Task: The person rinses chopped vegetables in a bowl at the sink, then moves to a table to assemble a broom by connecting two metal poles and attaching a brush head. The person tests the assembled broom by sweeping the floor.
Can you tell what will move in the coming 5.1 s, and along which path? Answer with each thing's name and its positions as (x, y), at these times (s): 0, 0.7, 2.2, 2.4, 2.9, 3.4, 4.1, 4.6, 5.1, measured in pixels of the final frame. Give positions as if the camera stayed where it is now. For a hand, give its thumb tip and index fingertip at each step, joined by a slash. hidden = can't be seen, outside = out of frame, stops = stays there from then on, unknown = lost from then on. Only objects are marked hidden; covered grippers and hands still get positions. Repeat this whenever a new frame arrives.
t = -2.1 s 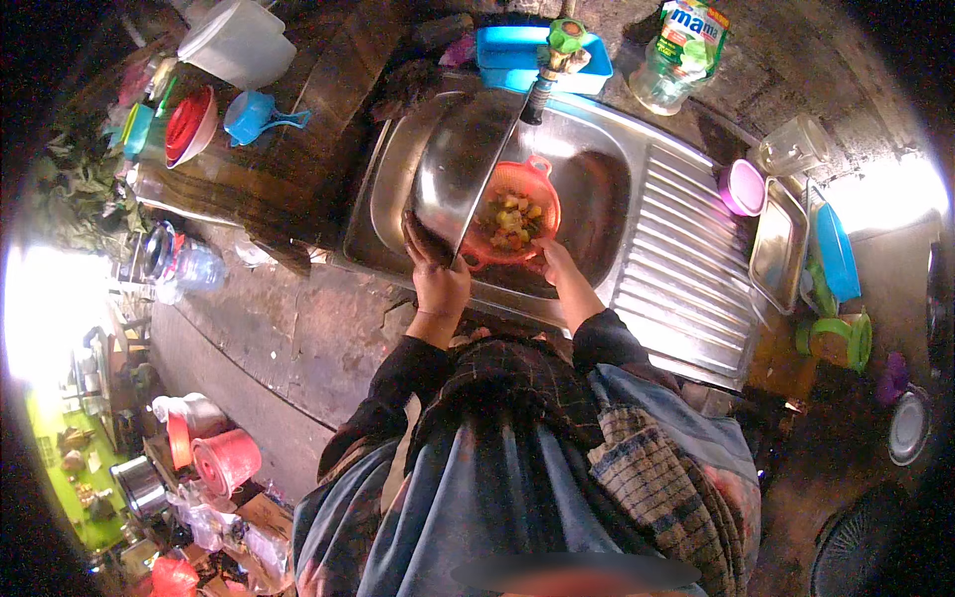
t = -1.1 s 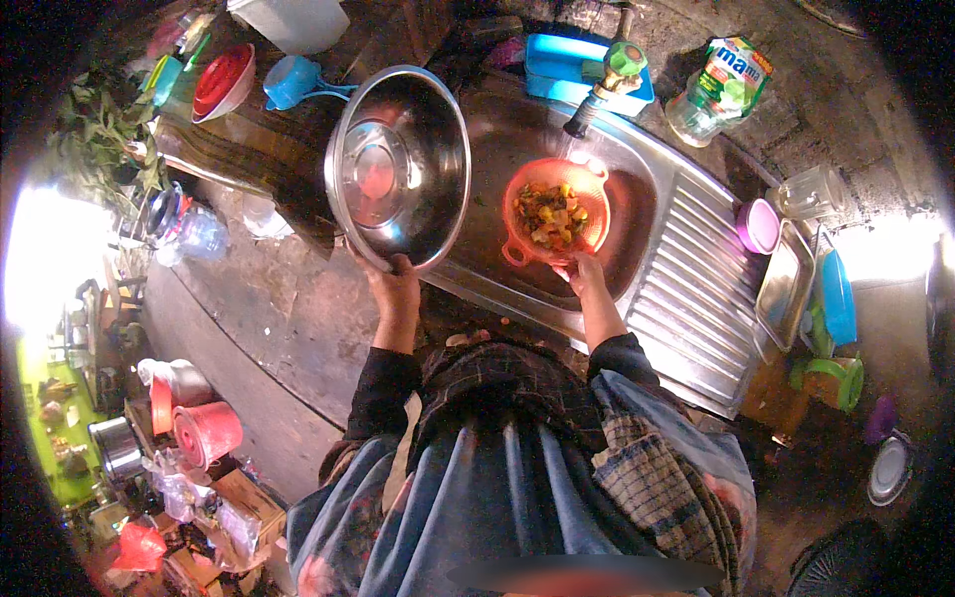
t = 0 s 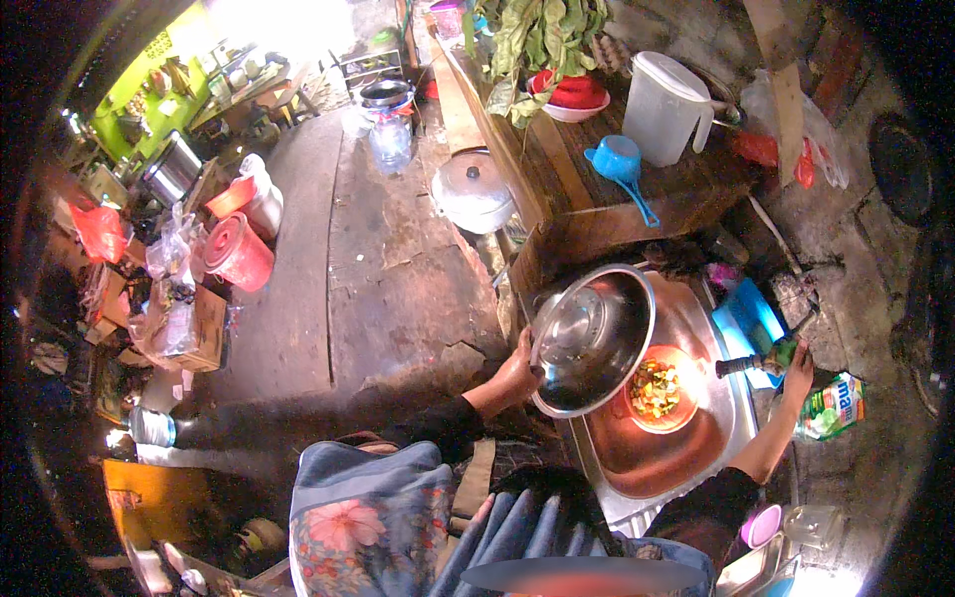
stainless steel bowl: (591, 340) (663, 446) (716, 551) (716, 551) (716, 551) (702, 552) (680, 402) stops
orange plastic colander: (661, 390) (661, 390) (684, 412) (726, 475) (746, 567) (747, 593) (719, 570) stops
chopped vegetables: (654, 388) hidden (665, 410) (705, 462) (701, 562) (679, 551) (653, 401) stops
left hand: (534, 369)/(527, 327) (598, 424)/(602, 411) (514, 391)/(520, 384) (543, 398)/(549, 389) (615, 463)/(622, 454) (664, 530)/(654, 532) (620, 385)/(614, 388) (710, 340)/(695, 296) (648, 307)/(656, 308)
right hand: (797, 340)/(805, 339) (627, 508)/(627, 498) (655, 441)/(647, 431) (678, 515)/(686, 495) (693, 594)/outside outside (669, 592)/(664, 575) outside outside

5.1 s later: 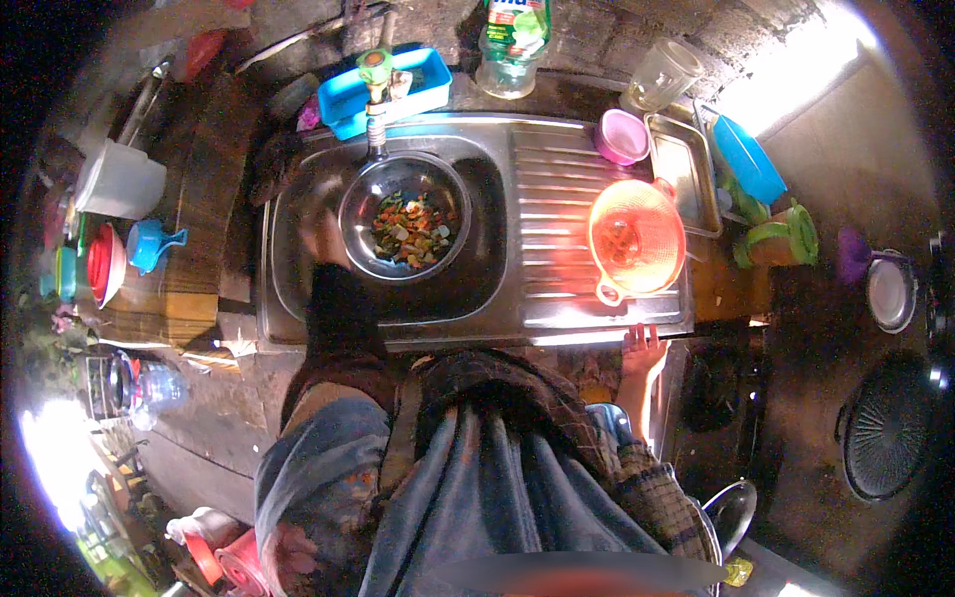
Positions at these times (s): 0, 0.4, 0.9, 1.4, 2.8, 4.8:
stainless steel bowl: (404, 216) (399, 225) (337, 361) (298, 499) outside hidden
chopped vegetables: (409, 231) (406, 241) (368, 345) (327, 476) outside hidden
left hand: (309, 212)/(317, 200) (377, 270)/(382, 262) (361, 364)/(370, 370) (348, 475)/(353, 472) (279, 585)/(280, 584) (124, 490)/(127, 489)
right hand: (671, 339)/(652, 324) (704, 293)/(697, 279) (556, 151)/(551, 123) (250, 393)/(239, 373) (202, 486)/(202, 483) (148, 435)/(150, 433)

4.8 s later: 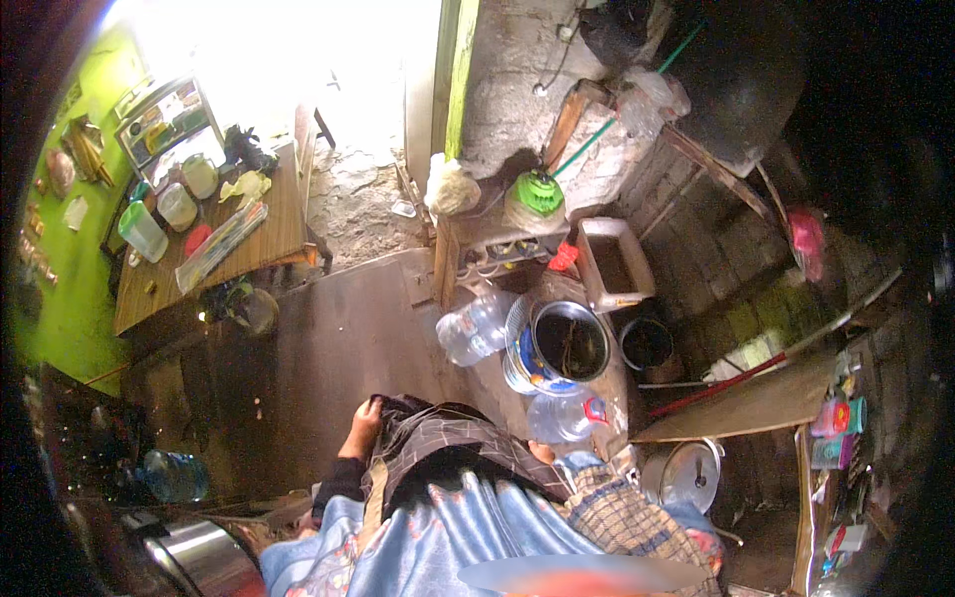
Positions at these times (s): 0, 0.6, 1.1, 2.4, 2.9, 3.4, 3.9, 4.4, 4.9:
left hand: (382, 405)/(381, 401) (455, 121)/(434, 89) (469, 25)/(444, 14) (502, 31)/(478, 11) (429, 196)/(437, 190) (418, 339)/(423, 342) (454, 376)/(457, 378) (529, 419)/(532, 421) (527, 449)/(528, 450)
right hand: (552, 460)/(551, 458) (655, 285)/(662, 284) (740, 71)/(764, 76) (662, 223)/(673, 213) (522, 349)/(533, 344) (481, 483)/(494, 479) (364, 578)/(369, 585) (318, 473)/(317, 472) (323, 460)/(320, 464)

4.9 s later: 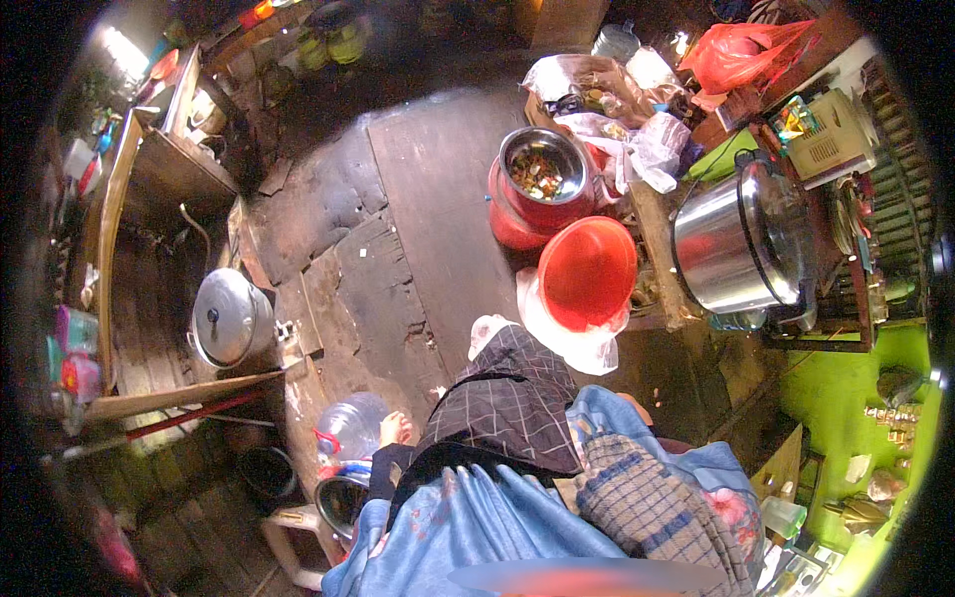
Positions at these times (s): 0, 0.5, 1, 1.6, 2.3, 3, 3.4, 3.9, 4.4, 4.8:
metal pole: hidden hidden hidden hidden hidden hidden (697, 547) (697, 547) (699, 551) (684, 561)
metal pole: hidden hidden hidden hidden hidden hidden (698, 547) (698, 547) (697, 549) (681, 561)
left hand: (400, 414)/(398, 409) (373, 367)/(375, 369) (365, 309)/(367, 324) (372, 137)/(372, 152) (472, 219)/(464, 221) (632, 375)/(618, 371) (647, 482)/(654, 471) (704, 473)/(703, 456) (737, 510)/(746, 505) (680, 555)/(682, 555)
right hand: (609, 403)/(610, 394) (601, 298)/(604, 286) (556, 244)/(553, 234) (524, 248)/(531, 244) (471, 436)/(477, 437) (424, 493)/(424, 493) (429, 540)/(427, 538) outside (642, 571)/(636, 572) (645, 576)/(642, 574)

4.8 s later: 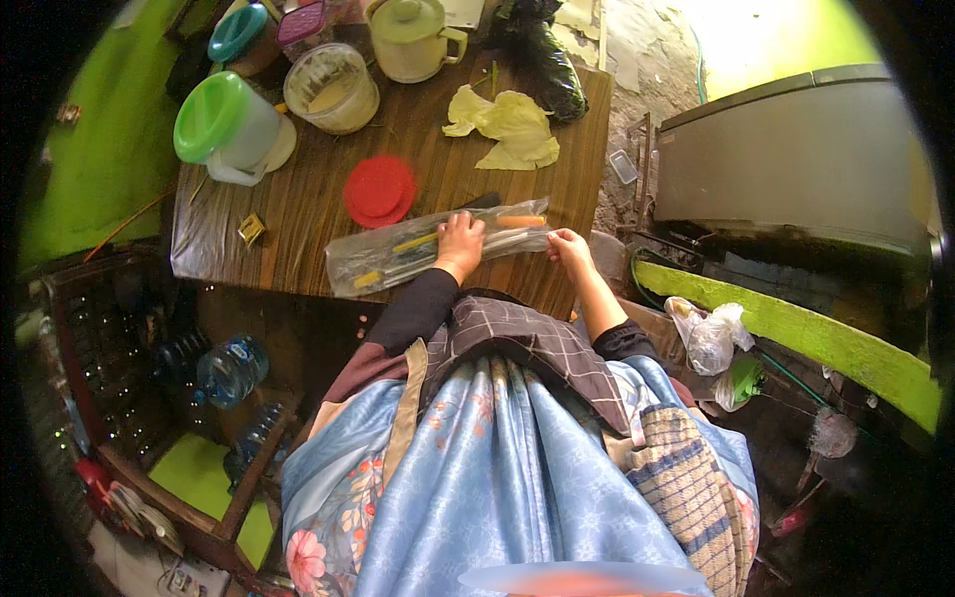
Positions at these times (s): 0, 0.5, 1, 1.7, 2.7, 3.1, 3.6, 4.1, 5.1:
long clear plastic bag: (437, 248) (444, 248) (460, 244) (414, 241) (431, 252) (384, 260) (382, 263) (401, 262) (372, 259)
orange plastic handle grip: (521, 221) (527, 221) (532, 227) (568, 210) (506, 178) stops
green brush head: (422, 245) (442, 246) (472, 232) (479, 229) (483, 229) (517, 221) (523, 217) (514, 206) (514, 206)
metal pole: (492, 249) (467, 261) (475, 259) (464, 249) (472, 264) (477, 260) (482, 260) (481, 262) (514, 268)
metal pole: (492, 239) (461, 255) (467, 251) (457, 244) (442, 258) (423, 256) (423, 255) (422, 251) (402, 252)
yellow plastic connector: (366, 279) (379, 281) (431, 242) (423, 233) (419, 243) (420, 246) (423, 246) (423, 249) (454, 245)
left hand: (482, 236)/(478, 225) (355, 258)/(333, 258) (371, 249)/(382, 247) (303, 260)/(305, 260) (371, 242)/(374, 249) (339, 258)/(341, 264) (339, 262)/(344, 269) (339, 256)/(353, 257) (316, 250)/(326, 249)
right hand: (550, 231)/(548, 235) (550, 229)/(550, 220) (543, 235)/(544, 220) (555, 217)/(551, 213) (522, 237)/(530, 214) (555, 228)/(552, 221) (561, 222)/(561, 227) (572, 220)/(573, 223) (581, 285)/(578, 269)

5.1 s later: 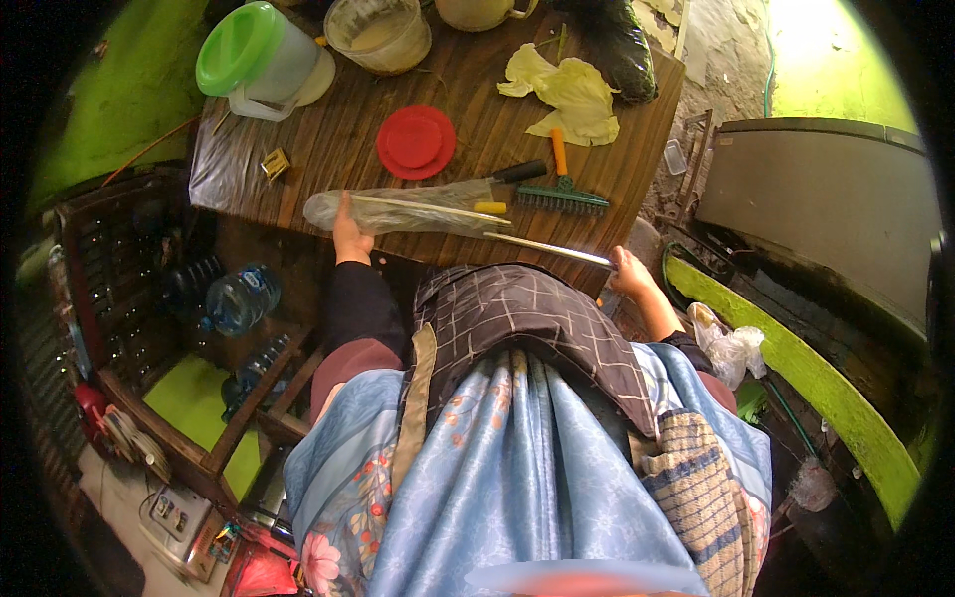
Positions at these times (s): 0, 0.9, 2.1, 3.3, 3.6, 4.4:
long clear plastic bag: (400, 209) (382, 213) (386, 195) stops
orange plastic handle grip: (558, 151) (558, 151) (560, 132) (540, 190) (532, 203) (543, 204)
metal pole: (549, 248) (495, 244) (520, 207) stops
yellow plastic connector: (489, 207) (478, 215) (477, 182) (484, 193) stops
left hand: (342, 193)/(353, 192) (332, 209)/(329, 221) (471, 181)/(473, 174) (483, 202)/(487, 185) (490, 204)/(492, 188) (489, 195)/(495, 184)
right hand: (613, 274)/(612, 256) (568, 258)/(573, 238) (556, 146)/(566, 141) (550, 206)/(545, 191) (542, 216)/(538, 199) (534, 193)/(529, 194)

